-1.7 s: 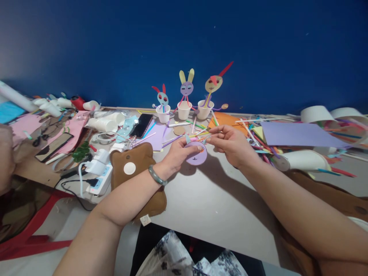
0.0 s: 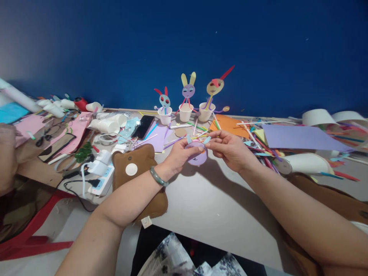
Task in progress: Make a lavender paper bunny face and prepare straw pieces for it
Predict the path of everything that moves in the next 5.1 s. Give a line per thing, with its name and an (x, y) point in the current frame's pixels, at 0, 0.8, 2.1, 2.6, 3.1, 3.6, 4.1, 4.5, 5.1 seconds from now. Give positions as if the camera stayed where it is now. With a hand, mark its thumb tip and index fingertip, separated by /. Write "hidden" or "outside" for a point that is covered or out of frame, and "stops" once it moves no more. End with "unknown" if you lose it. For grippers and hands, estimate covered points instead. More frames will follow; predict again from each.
left hand: (207, 147)/(201, 142) (208, 148)/(202, 146) (207, 145)/(199, 146) (202, 143)/(200, 146) (204, 147)/(200, 144) (206, 146)/(202, 145) (206, 146)/(203, 148) (205, 147)/(200, 150) (204, 147)/(199, 150)
right hand: (203, 145)/(209, 136) (202, 146)/(209, 137) (202, 144)/(209, 138) (202, 144)/(209, 138) (202, 146)/(208, 138) (202, 146)/(206, 136) (202, 144)/(206, 137) (206, 140)/(213, 133) (214, 130)/(217, 130)

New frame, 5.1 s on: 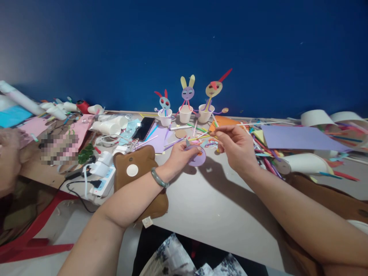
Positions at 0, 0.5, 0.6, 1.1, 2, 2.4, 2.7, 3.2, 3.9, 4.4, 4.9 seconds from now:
lavender paper bunny face: (197, 157) (197, 157) (197, 157) (193, 153) (194, 151) (193, 149) (192, 149) (192, 148) (191, 149) (195, 142) (183, 130)
left hand: (203, 147)/(199, 151) (205, 148)/(200, 151) (204, 148)/(200, 151) (201, 142)/(196, 144) (197, 136)/(192, 146) (194, 135)/(191, 143) (193, 134)/(191, 142) (194, 135)/(191, 142) (193, 136)/(191, 141) (192, 138)/(189, 140) (178, 133)/(176, 130)
right hand: (213, 132)/(216, 131) (203, 139)/(208, 144) (204, 138)/(207, 143) (194, 150)/(199, 150) (196, 146)/(205, 152) (197, 146)/(203, 152) (198, 147)/(202, 152) (196, 148)/(202, 154) (195, 149)/(201, 155) (199, 145)/(203, 151) (190, 166)/(192, 168)

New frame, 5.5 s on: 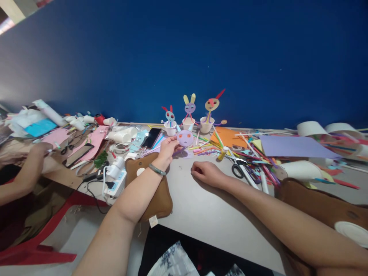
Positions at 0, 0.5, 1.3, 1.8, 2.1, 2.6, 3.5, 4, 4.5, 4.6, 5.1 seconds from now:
lavender paper bunny face: (185, 139) (186, 139) (189, 140) (190, 141) (191, 141) (191, 142) (191, 143) (191, 143) (192, 143) (193, 143) (198, 149)
left hand: (181, 141)/(179, 138) (182, 142)/(180, 138) (184, 143)/(182, 140) (185, 143)/(182, 141) (185, 143)/(181, 142) (187, 143)/(182, 143) (188, 144)/(183, 143) (188, 144)/(183, 144) (188, 144)/(184, 143) (188, 144)/(184, 143) (193, 147)/(189, 147)
right hand: (194, 172)/(194, 174) (194, 172)/(194, 174) (194, 172)/(194, 173) (194, 172)/(193, 173) (194, 172)/(193, 173) (194, 172)/(193, 173) (194, 172)/(193, 174) (193, 172)/(193, 173) (194, 170)/(195, 171) (194, 166)/(196, 166) (204, 148)/(204, 148)

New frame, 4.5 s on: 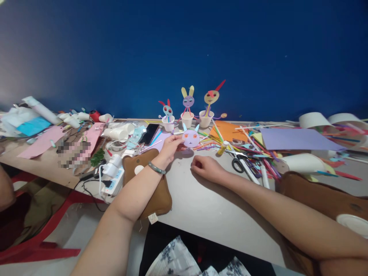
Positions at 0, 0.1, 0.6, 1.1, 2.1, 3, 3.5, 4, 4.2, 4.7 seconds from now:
lavender paper bunny face: (191, 139) (191, 139) (197, 144) (198, 150) (196, 155) (197, 168) stops
left hand: (186, 139)/(182, 139) (187, 139)/(182, 139) (192, 143)/(188, 143) (196, 141)/(190, 146) (198, 147)/(189, 150) (186, 139)/(185, 143) (186, 141)/(189, 145) (192, 141)/(192, 148) (210, 155)/(206, 159) (211, 194)/(210, 193)
right hand: (193, 166)/(194, 167) (193, 162)/(195, 162) (203, 143)/(203, 144) (203, 141)/(209, 148) (199, 148)/(205, 153) (214, 145)/(215, 144) (266, 120)/(259, 126) unknown

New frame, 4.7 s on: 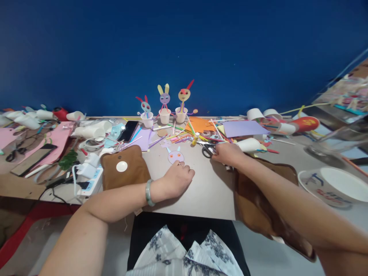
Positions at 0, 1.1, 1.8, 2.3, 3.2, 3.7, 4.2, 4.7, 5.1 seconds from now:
white marker pen: hidden (199, 147) (219, 156) (241, 135) (191, 150) (186, 154) stops
black marker cap: hidden hidden (193, 170) (202, 184) (193, 183) stops
left hand: (188, 177)/(187, 177) (193, 157)/(187, 173) (199, 168)/(188, 187) (204, 191)/(196, 188) (189, 184)/(185, 187) (187, 183)/(185, 186) stops
right hand: (215, 154)/(218, 155) (193, 144)/(195, 153) (203, 154)/(206, 159) (216, 135)/(221, 137) (181, 152)/(184, 153) (178, 155)/(181, 156) stops

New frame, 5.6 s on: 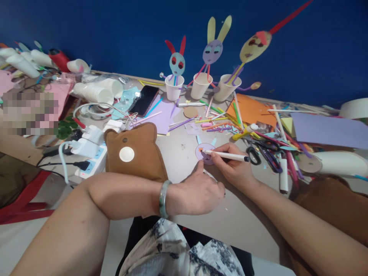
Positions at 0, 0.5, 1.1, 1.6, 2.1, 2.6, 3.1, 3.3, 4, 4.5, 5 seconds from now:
white marker pen: (228, 156) (229, 156) (228, 155) (236, 155) (245, 152) (241, 153) (241, 154) (240, 153) (243, 152) (240, 152) (243, 153)
right hand: (210, 152)/(215, 155) (211, 152)/(216, 155) (210, 151)/(216, 156) (218, 150)/(222, 154) (228, 149)/(233, 154) (225, 149)/(230, 155) (224, 150)/(231, 154) (224, 150)/(231, 154) (226, 149)/(232, 154) (224, 149)/(230, 154) (227, 148)/(232, 152)

